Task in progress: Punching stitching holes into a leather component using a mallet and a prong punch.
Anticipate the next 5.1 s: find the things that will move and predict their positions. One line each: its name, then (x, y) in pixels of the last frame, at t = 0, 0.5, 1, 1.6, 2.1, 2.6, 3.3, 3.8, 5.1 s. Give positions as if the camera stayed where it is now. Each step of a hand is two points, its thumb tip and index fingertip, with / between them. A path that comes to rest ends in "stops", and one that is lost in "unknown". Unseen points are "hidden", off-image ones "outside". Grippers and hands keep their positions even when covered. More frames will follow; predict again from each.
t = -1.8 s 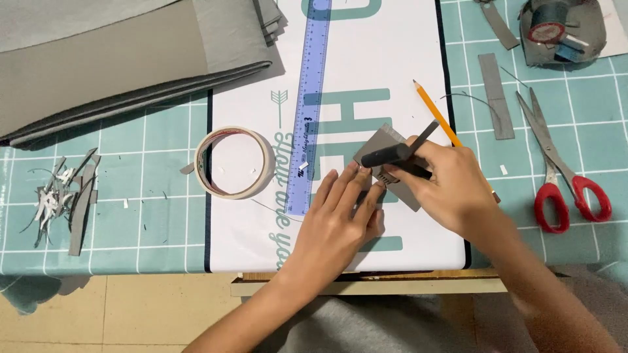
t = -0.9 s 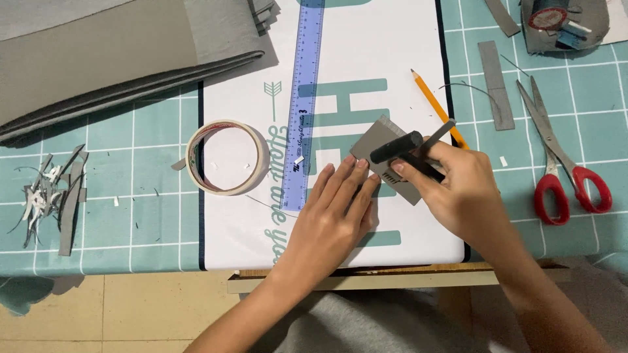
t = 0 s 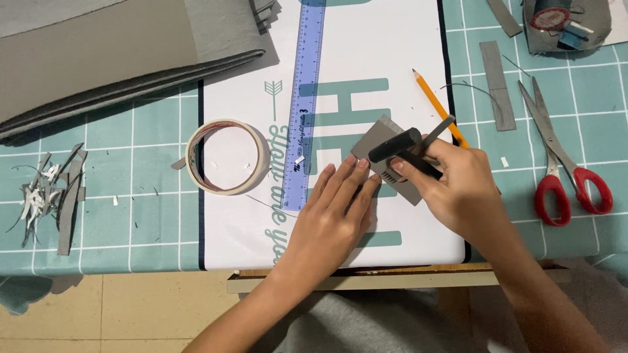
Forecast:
small black mallet: (408, 156) (408, 153) (409, 149) (407, 149) (402, 157) (402, 159) (411, 190) (437, 213) (493, 128)
metal prong punch: (422, 145) (422, 143) (423, 140) (421, 142) (418, 145) (418, 146) (412, 159) (436, 176) (413, 166)
gray rectangular leather card holder piece: (391, 160) (390, 159) (390, 159) (389, 159) (389, 160) (389, 160) (395, 152) (417, 168) (410, 165)
left hand: (370, 202)/(377, 176) (371, 200)/(376, 176) (374, 203)/(377, 177) (373, 203)/(377, 177) (372, 204)/(376, 178) (375, 203)/(376, 178) (420, 165)/(414, 163) (445, 178)/(446, 169) (425, 178)/(409, 169)
right hand: (395, 164)/(398, 155) (396, 161)/(399, 153) (398, 159)/(398, 158) (396, 160)/(396, 154) (396, 165)/(398, 156) (395, 167)/(400, 159) (404, 192)/(411, 176) (442, 227)/(452, 223) (489, 178)/(477, 176)

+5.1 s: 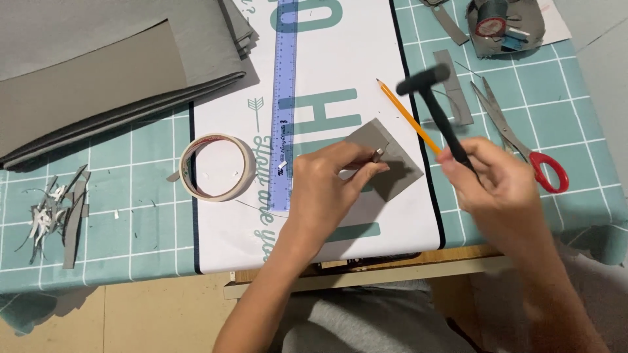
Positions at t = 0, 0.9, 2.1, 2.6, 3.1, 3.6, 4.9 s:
small black mallet: (441, 120) (464, 179) hidden hidden (605, 88) hidden (358, 159)
metal prong punch: (376, 157) (376, 150) (375, 153) (378, 158) (377, 156) (374, 152) (390, 146)
gray rectangular leather card holder piece: (382, 160) (382, 160) (382, 160) (382, 160) (382, 160) (382, 160) (371, 153)
left hand: (387, 166)/(372, 160) (381, 162)/(370, 157) (381, 161)/(372, 154) (380, 165)/(372, 156) (379, 165)/(370, 157) (380, 165)/(371, 159) (363, 199)/(359, 175)
right hand: (444, 163)/(434, 163) (505, 211)/(493, 201) (482, 222)/(516, 228) (522, 245)/(521, 225) (525, 229)/(511, 213) (553, 198)/(536, 234) (370, 167)/(371, 159)

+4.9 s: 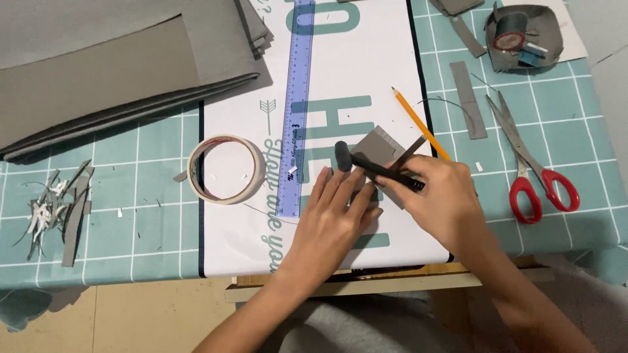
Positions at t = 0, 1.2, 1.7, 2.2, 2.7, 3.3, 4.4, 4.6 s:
small black mallet: (373, 168) (389, 160) (388, 160) (387, 162) (387, 161) (387, 161) (384, 172) (379, 180)
metal prong punch: (406, 156) (414, 161) (414, 160) (413, 161) (415, 161) (415, 163) (413, 171) (413, 174)
left hand: (376, 208)/(373, 184) (362, 209)/(375, 184) stops
right hand: (385, 176)/(386, 169) (387, 168)/(397, 187) (387, 170)/(397, 188) (387, 171)/(399, 190) (387, 169)/(400, 189) (389, 168)/(400, 188) (391, 181)/(399, 194) (390, 188)/(395, 194)

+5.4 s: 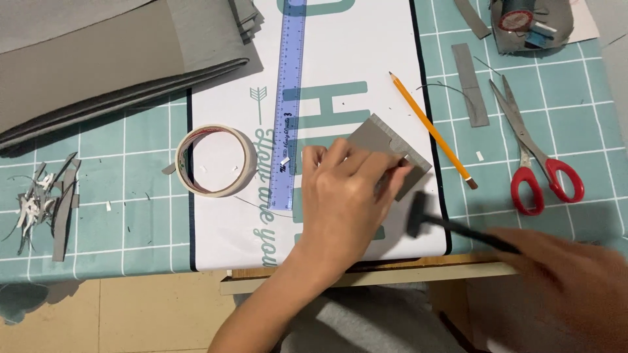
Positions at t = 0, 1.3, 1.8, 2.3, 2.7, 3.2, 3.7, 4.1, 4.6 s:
small black mallet: (459, 229) (461, 179) (458, 178) (453, 182) (460, 180) (453, 194) (467, 182) (452, 192) (447, 187)
left hand: (408, 163)/(390, 170) (399, 171)/(385, 173) (402, 177)/(390, 176) (396, 178)/(381, 180) (398, 177)/(382, 181) (399, 178)/(387, 178) (394, 177)/(380, 180) (397, 175)/(382, 178) (399, 175)/(386, 173)
right hand: (512, 261)/(492, 228) (560, 219)/(571, 223) (528, 261)/(514, 249) (506, 238)/(511, 243) (498, 242)/(489, 231) (524, 274)/(506, 268) (471, 298)/(510, 282) (521, 289)/(501, 259) (523, 261)/(512, 254)

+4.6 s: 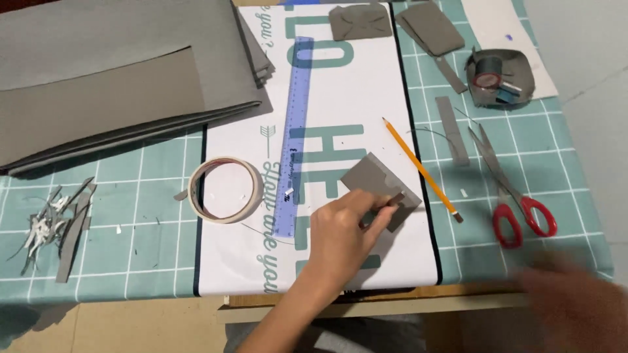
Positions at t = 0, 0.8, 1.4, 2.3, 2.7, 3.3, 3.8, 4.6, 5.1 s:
small black mallet: (437, 217) (422, 202) (389, 196) (389, 180) (393, 183) (388, 185) (385, 186) (384, 191) (381, 199)
metal prong punch: (394, 201) (391, 199) (404, 185) (411, 182) (414, 184) (411, 185) (411, 186) (411, 190) (408, 195)
left hand: (393, 205)/(382, 203) (382, 206)/(375, 209) (370, 218)/(369, 209) (363, 235)/(377, 216) (362, 233)/(376, 214) (365, 231)/(374, 211) (365, 230)/(374, 208) (364, 231)/(374, 208) (370, 208)/(357, 191)
right hand: (511, 291)/(501, 283) (397, 215)/(407, 191) (387, 201)/(390, 192) (387, 195)/(386, 200) (392, 199)/(390, 204) (388, 199)/(387, 204) (386, 198)/(387, 205) (388, 201)/(390, 206) (392, 214)/(394, 205)

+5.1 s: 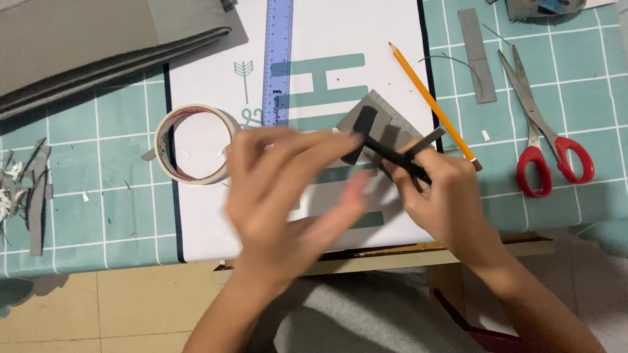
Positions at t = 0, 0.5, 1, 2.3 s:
small black mallet: (386, 151) (359, 142) (515, 220) outside
metal prong punch: (419, 146) (415, 154) (399, 163) (406, 155)
left hand: (372, 168)/(355, 146) (411, 148)/(396, 165) (404, 161)/(385, 172) (402, 165)/(387, 173)
right hand: (399, 169)/(401, 159) (412, 171)/(424, 187) (538, 244)/(520, 215) (466, 241)/(461, 227)

